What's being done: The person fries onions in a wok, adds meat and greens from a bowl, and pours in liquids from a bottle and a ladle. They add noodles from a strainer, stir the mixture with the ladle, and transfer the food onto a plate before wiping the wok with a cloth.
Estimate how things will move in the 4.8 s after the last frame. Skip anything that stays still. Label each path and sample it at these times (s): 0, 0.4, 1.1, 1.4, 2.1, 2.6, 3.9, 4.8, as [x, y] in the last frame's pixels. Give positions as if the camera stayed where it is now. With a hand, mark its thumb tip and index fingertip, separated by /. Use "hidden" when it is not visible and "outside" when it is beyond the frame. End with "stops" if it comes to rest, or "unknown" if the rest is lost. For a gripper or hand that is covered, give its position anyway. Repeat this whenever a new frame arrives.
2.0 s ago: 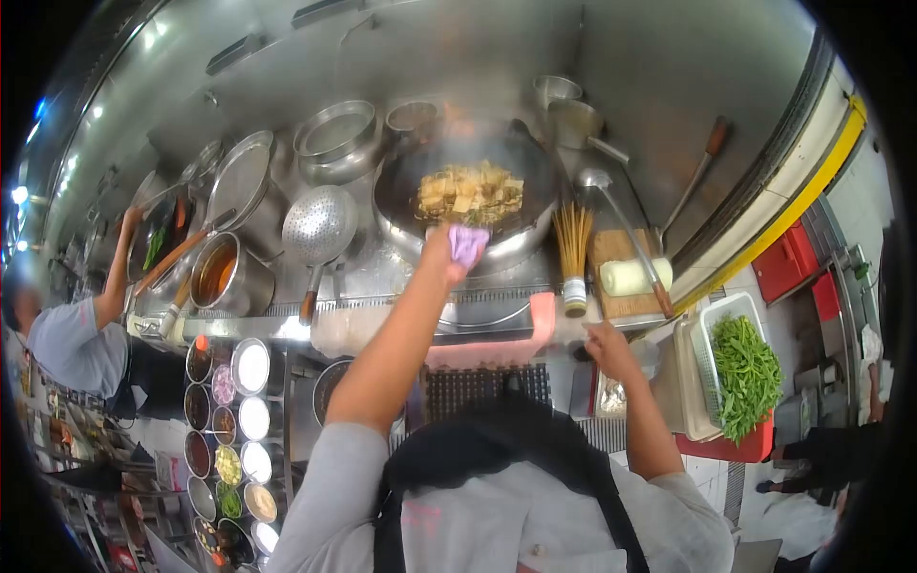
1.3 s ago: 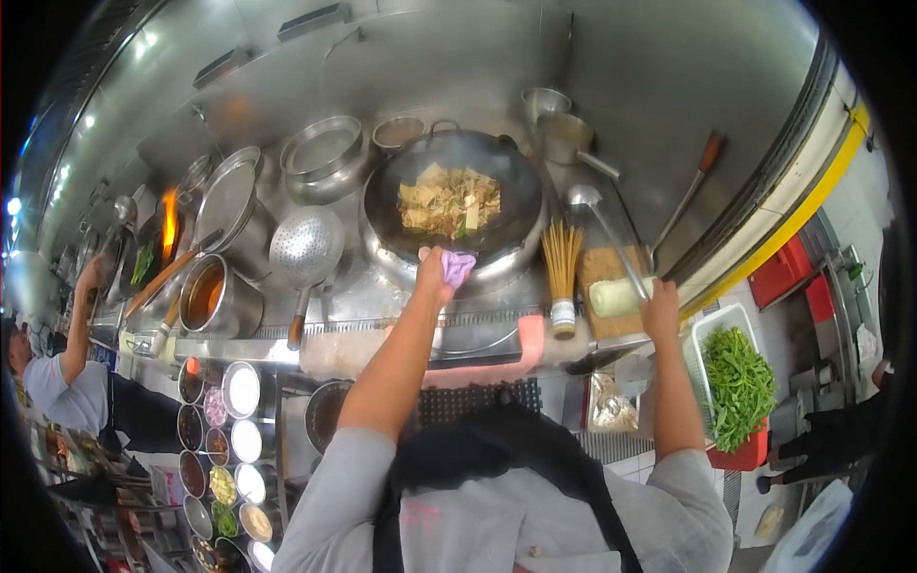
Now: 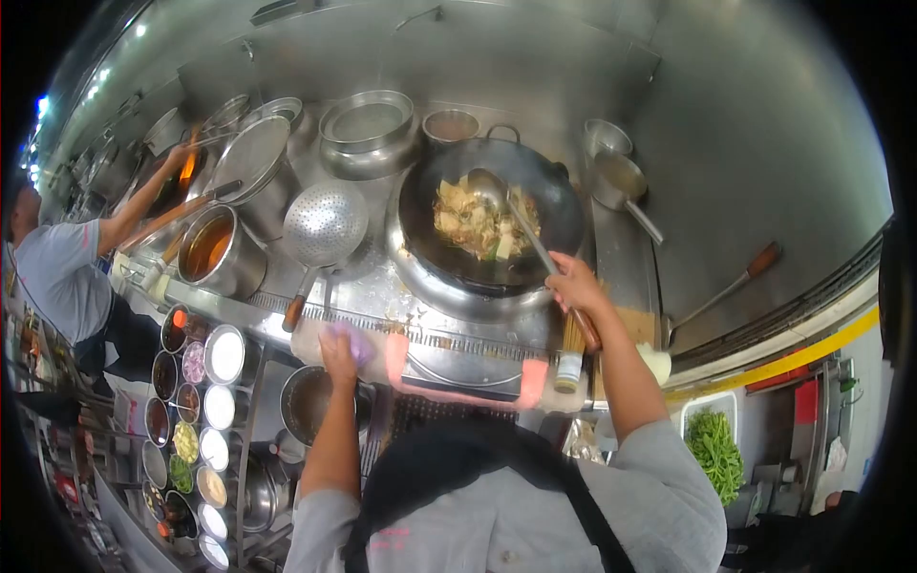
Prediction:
black wok: [491, 212] [491, 212] [491, 212] [491, 212] [491, 212] [491, 212] [498, 214] [499, 250]
steel ladle with wooden handle: [536, 245] [522, 224] [568, 255] [549, 255] [562, 251] [535, 230] [602, 285] [648, 312]
purple cloth: [354, 342] [355, 344] [355, 344] [353, 344] [355, 344] [354, 345] [476, 300] [471, 374]
left hand: [342, 332]/[333, 327] [342, 334]/[338, 331] [344, 332]/[339, 329] [340, 332]/[334, 326] [343, 334]/[338, 327] [342, 333]/[338, 331] [471, 267]/[473, 277] [465, 341]/[468, 341]
right hand: [550, 280]/[546, 251] [527, 249]/[526, 223] [580, 299]/[579, 267] [563, 297]/[567, 263] [569, 280]/[576, 250] [547, 259]/[546, 232] [597, 351]/[610, 318] [635, 357]/[648, 329]

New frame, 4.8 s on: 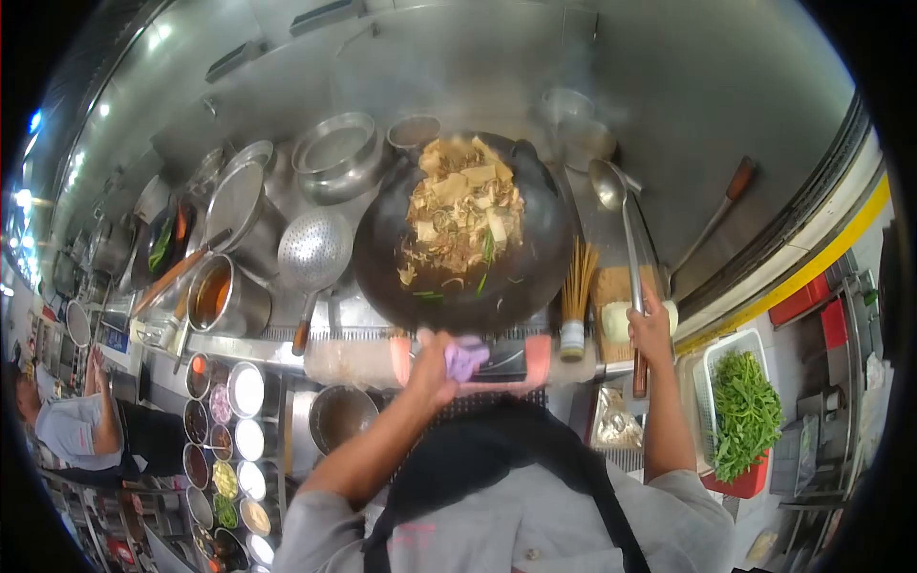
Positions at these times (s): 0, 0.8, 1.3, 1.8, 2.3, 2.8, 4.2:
black wok: [463, 233] [461, 206] stops
steel ladle with wooden handle: [632, 261] [633, 258] [549, 225] [505, 203] [522, 216] [531, 237] [508, 268]
purple cloth: [464, 358] [457, 293] [466, 285] [365, 331] [360, 351] stops
left hand: [450, 327]/[455, 327] [445, 271]/[446, 272] [454, 264]/[462, 267] [349, 318]/[345, 314] [345, 340]/[337, 337] stops
right hand: [631, 310]/[639, 279] [633, 315]/[643, 283] [552, 262]/[559, 233] [510, 227]/[512, 203] [568, 249]/[545, 217] [558, 281]/[550, 247] [545, 307]/[529, 272]

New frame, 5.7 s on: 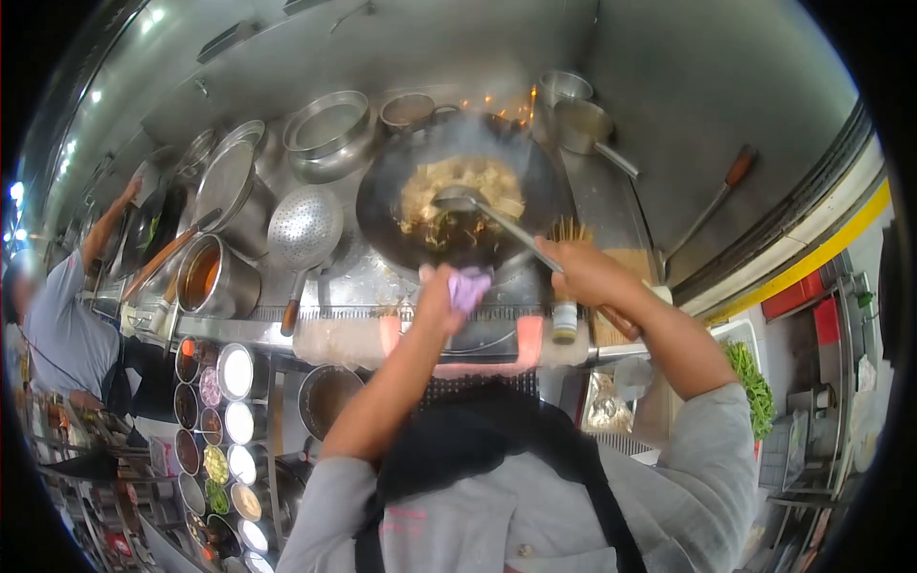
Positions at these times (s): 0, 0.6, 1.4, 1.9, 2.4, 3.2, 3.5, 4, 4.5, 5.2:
black wok: [458, 193] [453, 202] [458, 181] [454, 183] [452, 182] [460, 182] [458, 184] [458, 213] [454, 204] [457, 181]
steel ladle with wooden handle: [527, 242] [551, 240] [580, 212] [512, 184] [476, 199] [576, 218] [591, 225] [583, 234] [576, 236] [533, 220]
purple cloth: [467, 289] [468, 319] [466, 263] [467, 264] [467, 262] [464, 263] [464, 261] [473, 336] [470, 310] [466, 263]
left hand: [452, 267]/[464, 265] [449, 288]/[458, 291] [456, 244]/[464, 247] [455, 243]/[463, 247] [456, 243]/[463, 246] [456, 242]/[461, 242] [445, 240]/[457, 242] [455, 302]/[460, 302] [452, 285]/[458, 287] [455, 244]/[462, 247]
right hand: [561, 275]/[545, 242] [590, 293]/[578, 253] [591, 249]/[595, 217] [520, 212]/[524, 188] [514, 221]/[490, 193] [588, 271]/[590, 239] [606, 294]/[609, 258] [601, 301]/[603, 258] [595, 305]/[598, 261] [544, 249]/[540, 225]

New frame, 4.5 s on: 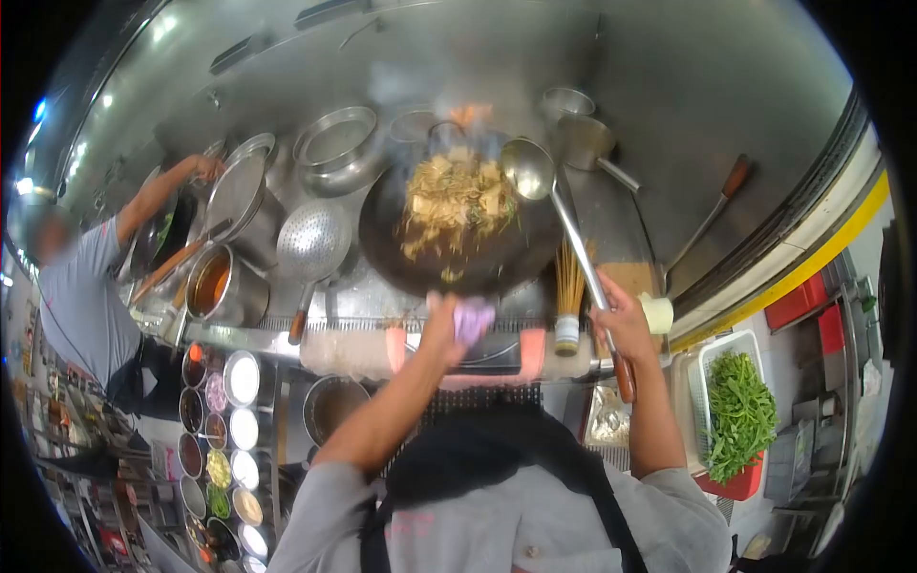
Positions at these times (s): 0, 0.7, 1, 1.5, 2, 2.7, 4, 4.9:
black wok: [458, 219] [461, 197] [458, 197] [458, 197] [463, 196] [464, 195] [465, 216] [463, 196]
steel ladle with wooden handle: [576, 249] [535, 234] [524, 200] [494, 212] [557, 221] [609, 233] [625, 259] [626, 257]
purple cloth: [473, 321] [470, 276] [470, 278] [471, 279] [469, 279] [468, 278] [476, 337] [471, 278]
left hand: [456, 297]/[462, 299] [460, 257]/[466, 261] [460, 257]/[468, 262] [460, 259]/[467, 260] [459, 257]/[469, 260] [458, 257]/[467, 261] [456, 308]/[460, 306] [459, 257]/[467, 259]
right hand: [594, 315]/[597, 273] [545, 262]/[542, 239] [530, 224]/[533, 200] [544, 234]/[515, 211] [582, 260]/[573, 227] [619, 281]/[623, 249] [631, 296]/[637, 266] [629, 295]/[636, 265]

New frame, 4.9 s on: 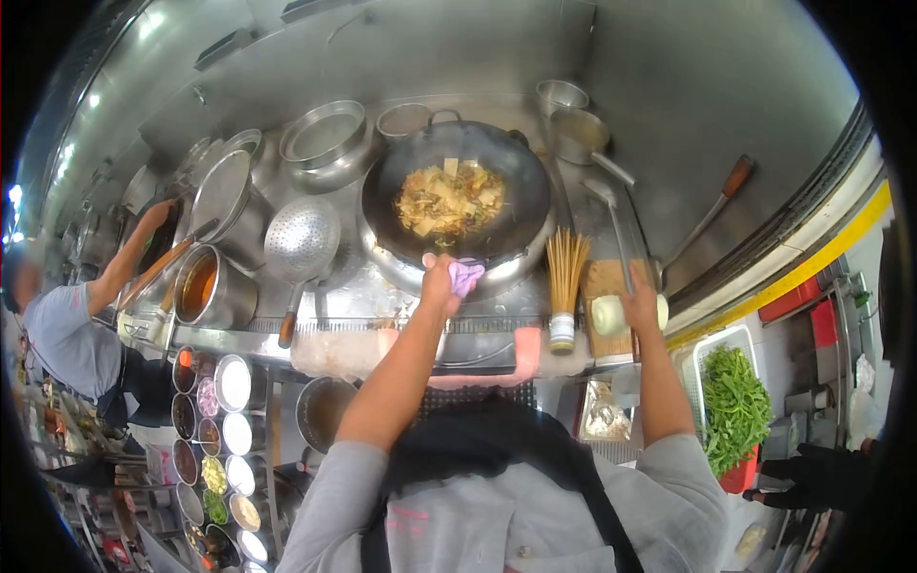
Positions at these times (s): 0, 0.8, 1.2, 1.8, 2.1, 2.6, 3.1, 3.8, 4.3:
steel ladle with wooden handle: [622, 255] [515, 209] [485, 201] [542, 218] [542, 236] [559, 231] [562, 227] [561, 228] [519, 214]
right hand: [625, 294]/[632, 263] [525, 237]/[524, 210] [495, 227]/[492, 202] [571, 261]/[561, 227] [561, 284]/[558, 254] [581, 293]/[579, 258] [581, 289]/[578, 254] [573, 273]/[572, 242] [528, 243]/[529, 221]

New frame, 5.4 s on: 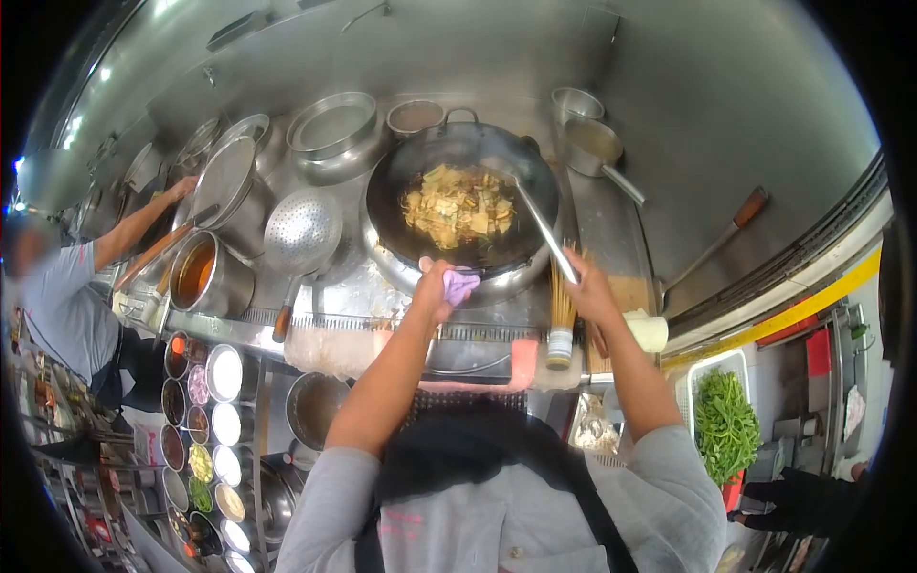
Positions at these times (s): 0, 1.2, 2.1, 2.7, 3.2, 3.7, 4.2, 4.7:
black wok: [461, 196] [459, 219] [458, 194] [458, 195] [462, 197] [455, 214] [455, 233] [456, 224]
steel ladle with wooden handle: [547, 236] [553, 264] [527, 207] [525, 216] [545, 277] [539, 253] [575, 256] [566, 260]
purple cloth: [458, 285] [460, 334] [465, 286] [465, 285] [468, 284] [455, 306] [459, 366] [465, 347]
left hand: [450, 263]/[461, 267] [444, 310]/[450, 308] [455, 264]/[465, 265] [454, 258]/[464, 266] [457, 262]/[464, 262] [442, 282]/[453, 286] [447, 337]/[443, 329] [449, 317]/[457, 319]
right hand: [569, 283]/[567, 251] [590, 310]/[576, 263] [533, 233]/[536, 205] [575, 258]/[554, 223] [595, 321]/[569, 278] [579, 313]/[563, 267] [600, 322]/[598, 275] [590, 324]/[585, 277]

